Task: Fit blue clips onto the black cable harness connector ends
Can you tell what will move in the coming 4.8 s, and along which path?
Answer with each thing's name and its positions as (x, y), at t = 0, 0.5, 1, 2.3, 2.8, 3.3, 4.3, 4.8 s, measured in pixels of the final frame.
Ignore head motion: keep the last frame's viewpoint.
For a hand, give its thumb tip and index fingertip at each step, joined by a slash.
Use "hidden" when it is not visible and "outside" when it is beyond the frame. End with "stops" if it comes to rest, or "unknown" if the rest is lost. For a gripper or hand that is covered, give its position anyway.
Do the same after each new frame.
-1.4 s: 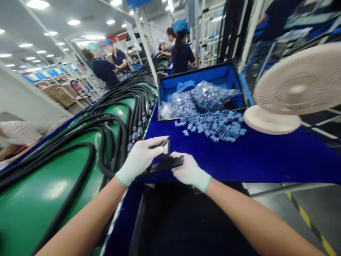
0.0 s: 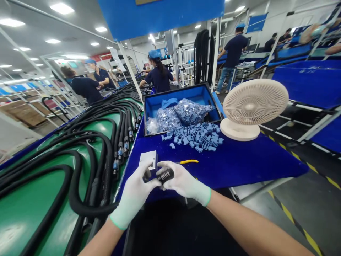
black corrugated hose with connector: (99, 210) hidden hidden (48, 167) (56, 247) stops
black corrugated hose with connector: hidden hidden hidden outside hidden outside outside (51, 231)
small blue plastic clip: hidden hidden (173, 142) (88, 192) outside stops
right hand: (164, 188)/(157, 166) (167, 147)/(173, 146) (171, 147)/(171, 144) (142, 163)/(141, 160) (142, 165)/(142, 163) (129, 181)/(132, 178) (95, 241)/(93, 247) (154, 215)/(165, 219)

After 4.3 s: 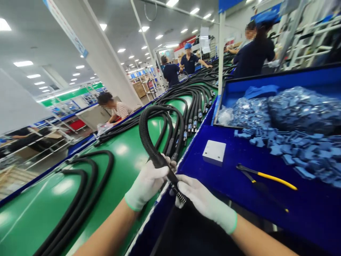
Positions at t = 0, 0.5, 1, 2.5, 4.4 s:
black corrugated hose with connector: (149, 146) (170, 162) (175, 160) (190, 156) (205, 157)
yellow-handled cutting pliers: (262, 183) (262, 183) (250, 165) (229, 179) (261, 181)
left hand: (168, 168)/(167, 160) (200, 197)/(206, 202) (210, 169)/(212, 164) (215, 163)/(218, 161) (226, 155)/(230, 149)
right hand: (178, 184)/(173, 185) (225, 203)/(233, 214) (257, 181)/(257, 181) (240, 188)/(225, 180) (243, 184)/(242, 163)

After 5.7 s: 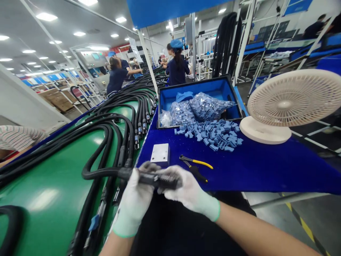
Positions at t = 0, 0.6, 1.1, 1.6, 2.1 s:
black corrugated hose with connector: (107, 173) (113, 116) (123, 117) (124, 115) (125, 117)
right hand: (170, 183)/(167, 168) (190, 137)/(191, 136) (184, 137)/(185, 135) (182, 140)/(184, 140) (183, 140)/(184, 139)

